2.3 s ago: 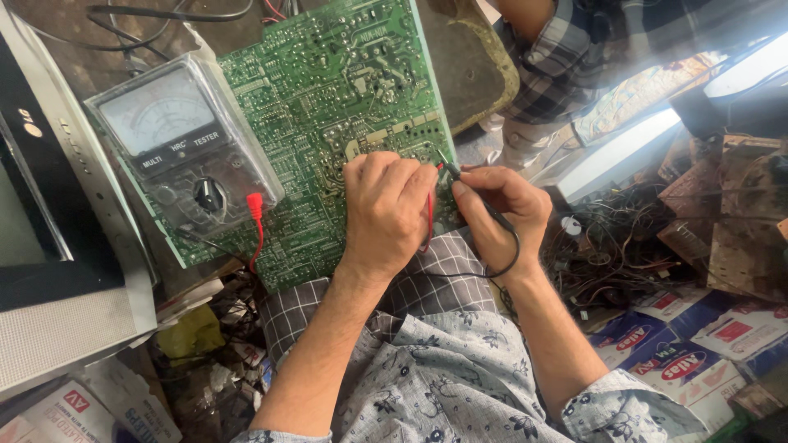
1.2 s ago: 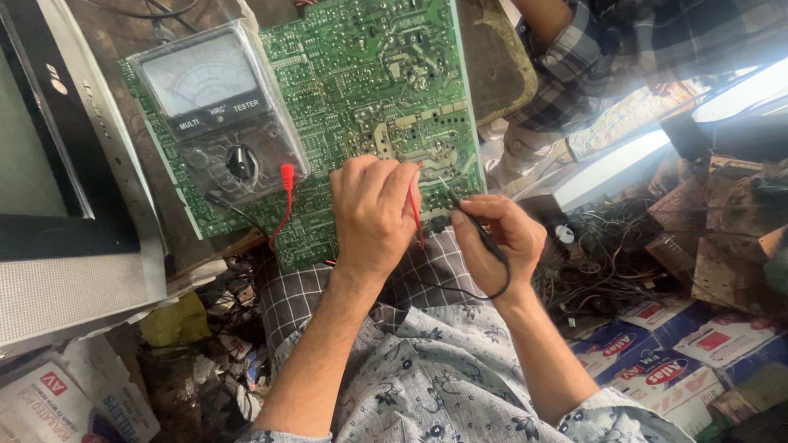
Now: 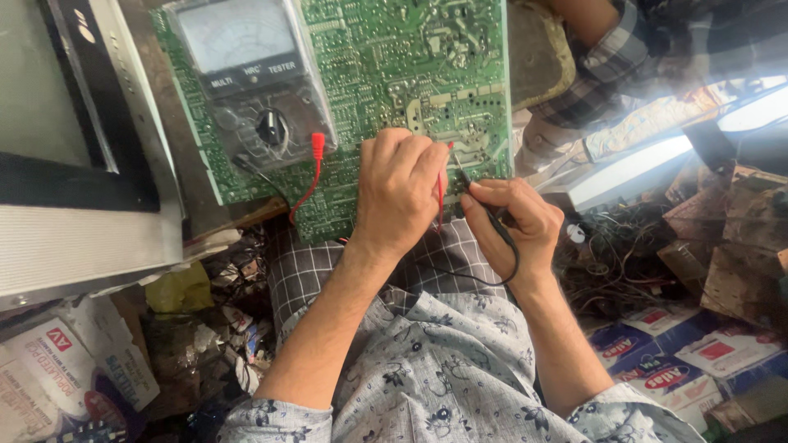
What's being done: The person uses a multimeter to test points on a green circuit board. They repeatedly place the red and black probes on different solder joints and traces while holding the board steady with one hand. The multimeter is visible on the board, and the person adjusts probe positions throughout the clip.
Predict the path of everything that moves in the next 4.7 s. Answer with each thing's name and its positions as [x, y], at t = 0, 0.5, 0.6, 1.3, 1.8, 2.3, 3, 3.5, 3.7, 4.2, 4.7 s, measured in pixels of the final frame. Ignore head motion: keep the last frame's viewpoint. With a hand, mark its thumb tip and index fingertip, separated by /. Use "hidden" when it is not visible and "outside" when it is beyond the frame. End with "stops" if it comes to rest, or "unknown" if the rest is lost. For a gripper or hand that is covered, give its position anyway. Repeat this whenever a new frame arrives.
red multimeter probe: [447, 149] [447, 159] [449, 158] [449, 159] [426, 155] [392, 162] [405, 163] stops
black multimeter probe: [480, 199] [490, 195] [490, 194] [484, 198] [510, 196] [482, 208] [472, 200] [454, 180] stops
left hand: [445, 161]/[446, 152] [441, 170]/[445, 159] [442, 170]/[444, 160] [441, 176]/[445, 159] [426, 164]/[420, 157] [391, 171]/[383, 163] [405, 171]/[396, 163] stops
right hand: [469, 196]/[477, 189] [480, 188]/[487, 179] [479, 186]/[487, 178] [470, 192]/[477, 181] [501, 194]/[508, 181] [471, 209]/[484, 194] [460, 194]/[471, 185] [439, 165]/[445, 159] [438, 163]/[446, 156] [435, 166]/[441, 158] [438, 168]/[444, 163]

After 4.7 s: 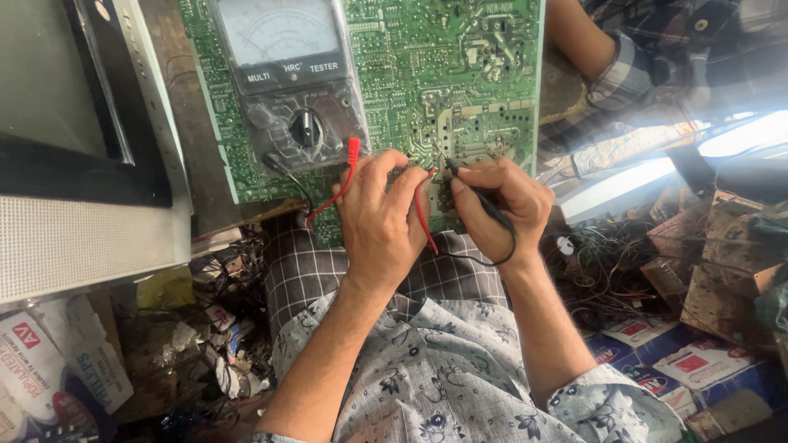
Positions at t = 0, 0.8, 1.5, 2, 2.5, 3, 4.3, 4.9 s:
black multimeter probe: [474, 193] [477, 196] [477, 200] [477, 204] [481, 209] [502, 208] [490, 197] [493, 204]
right hand: [459, 180]/[467, 176] [462, 182]/[470, 180] [460, 183]/[466, 180] [461, 187]/[467, 183] [464, 191]/[469, 189] [488, 182]/[490, 182] [478, 182]/[483, 177] [481, 194]/[483, 191]

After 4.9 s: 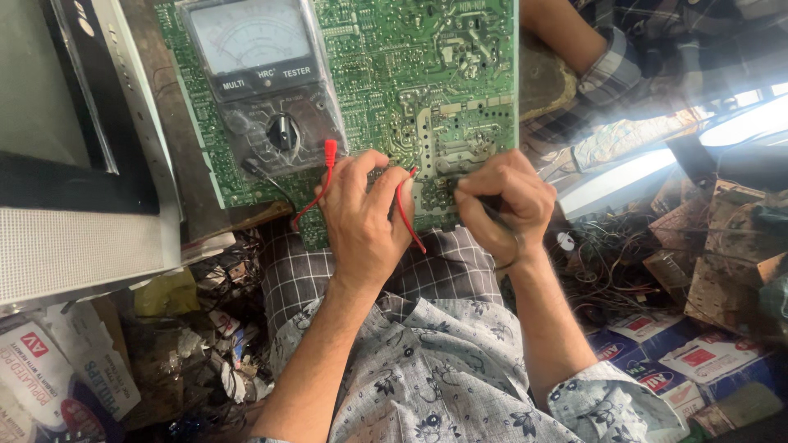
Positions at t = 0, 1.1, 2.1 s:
red multimeter probe: [412, 172] [412, 173] [456, 293]
black multimeter probe: [480, 201] [452, 217] hidden
left hand: [412, 181]/[404, 175] [411, 185]/[405, 176] [466, 281]/[462, 268]
right hand: [468, 191]/[469, 188] [442, 203]/[447, 201] [454, 326]/[439, 288]

